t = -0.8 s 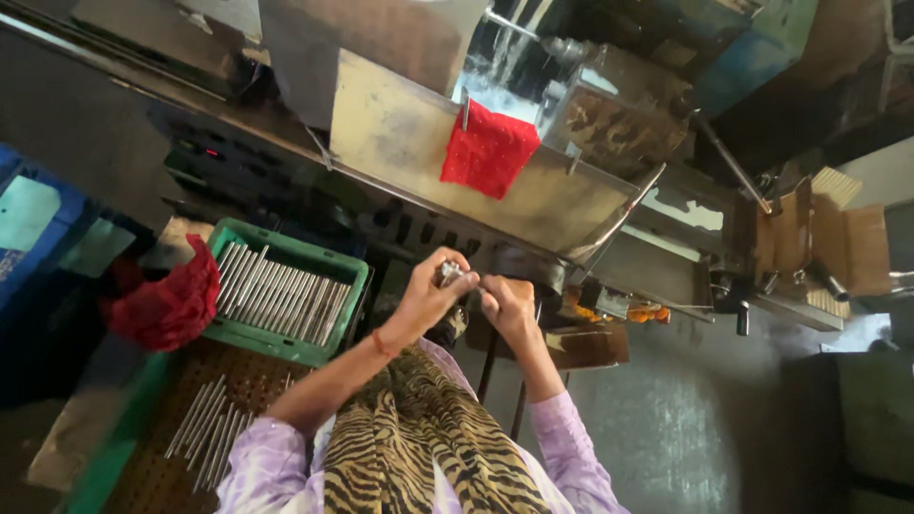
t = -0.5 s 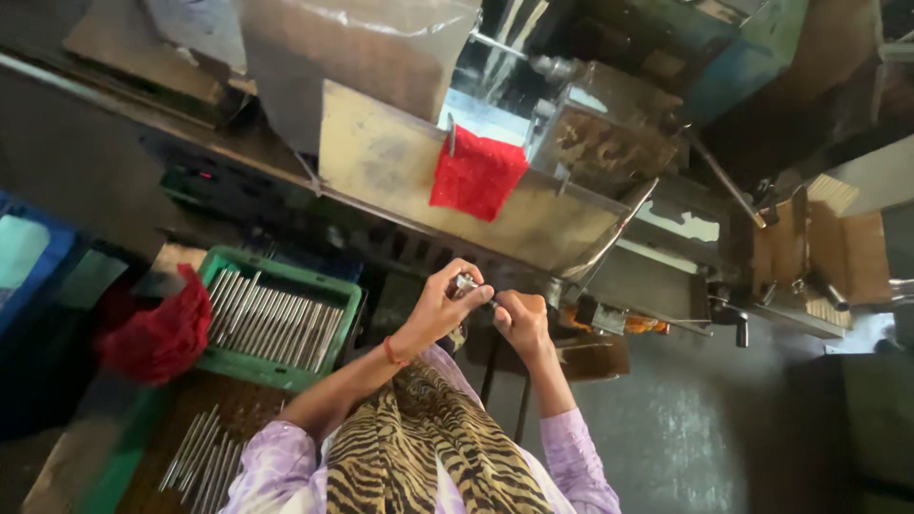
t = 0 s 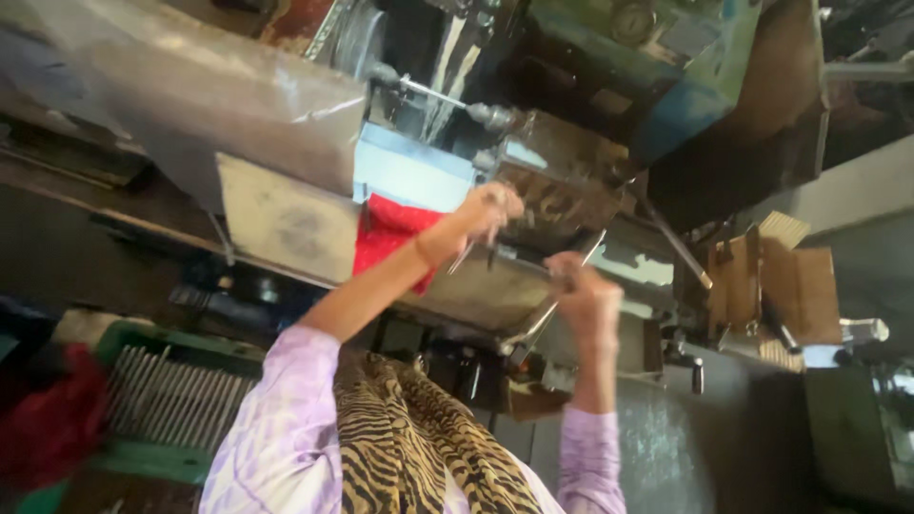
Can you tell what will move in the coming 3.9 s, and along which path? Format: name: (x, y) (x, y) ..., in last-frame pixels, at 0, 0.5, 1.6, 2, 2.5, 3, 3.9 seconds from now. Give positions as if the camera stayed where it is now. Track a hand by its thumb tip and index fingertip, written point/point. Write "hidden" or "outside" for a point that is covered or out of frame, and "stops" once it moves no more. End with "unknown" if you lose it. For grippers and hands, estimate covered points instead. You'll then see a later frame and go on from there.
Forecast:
steel rod: (466, 250) (435, 136) (427, 104) (440, 96) (440, 96) (440, 96) hidden
steel rod: (433, 94) (433, 94) (435, 98) (440, 75) (351, 235) (246, 307) (254, 391)
metal ring clamp: (493, 204) (415, 102) (397, 93) (399, 89) (404, 83) (404, 83) hidden
metal ring clamp: (403, 81) (403, 81) (407, 84) (411, 25) (336, 249) (246, 324) (192, 388)
small metal gauge: hidden hidden hidden hidden hidden (484, 224) (307, 402)
left hand: (514, 204)/(517, 200) (441, 83)/(427, 73) (424, 79)/(402, 73) (427, 29)/(426, 43) (367, 245)/(359, 263) (234, 301)/(254, 327) (207, 368)/(206, 363)
right hand: (557, 267)/(558, 262) (700, 252)/(695, 271) (698, 265)/(701, 276) (608, 372)/(589, 368) (583, 358)/(578, 355) (479, 214)/(491, 225) (305, 400)/(312, 396)

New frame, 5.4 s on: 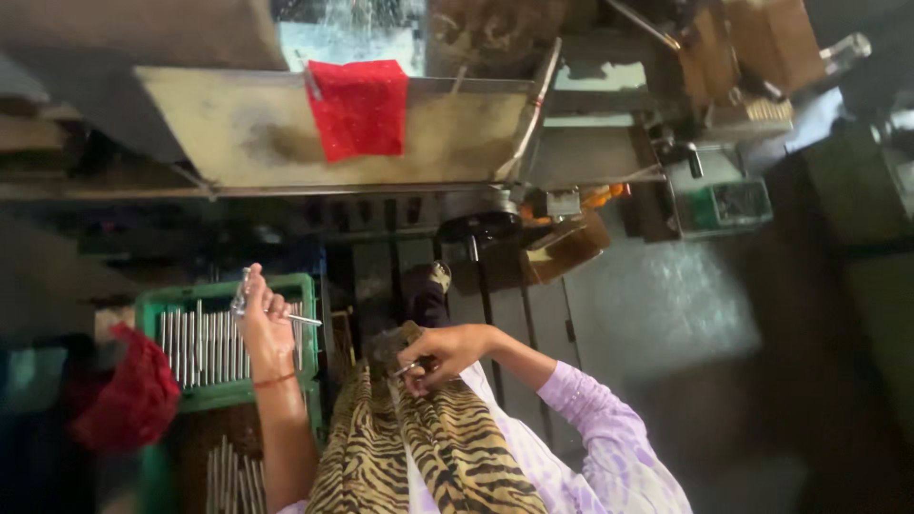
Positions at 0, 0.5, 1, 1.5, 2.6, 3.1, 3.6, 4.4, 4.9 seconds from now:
steel rod: (286, 314) (289, 274) (308, 287) (304, 301) (287, 336) (288, 333) (288, 333) hidden hidden
steel rod: hidden hidden hidden hidden hidden hidden (229, 382) (325, 314) (330, 317)
metal ring clamp: (243, 298) (290, 272) (308, 285) (307, 299) (351, 244) (370, 263) (343, 280) (338, 295) (333, 268)
small metal clamp key: (406, 370) (371, 333) (342, 301) hidden (381, 243) (397, 262) (372, 273) (362, 281) (372, 260)
left hand: (259, 277)/(258, 268) (311, 269)/(285, 267) (327, 266)/(328, 287) (322, 270)/(307, 297) (299, 348)/(301, 336) (278, 398)/(281, 403) (246, 386)/(240, 387) (347, 305)/(320, 288) (349, 264)/(349, 265)
right hand: (419, 388)/(420, 375) (289, 478)/(278, 470) (352, 270)/(347, 281) (343, 257)/(335, 269) (381, 248)/(382, 239) (394, 266)/(396, 255) (369, 280)/(368, 269) (373, 271)/(362, 280) (378, 261)/(386, 258)

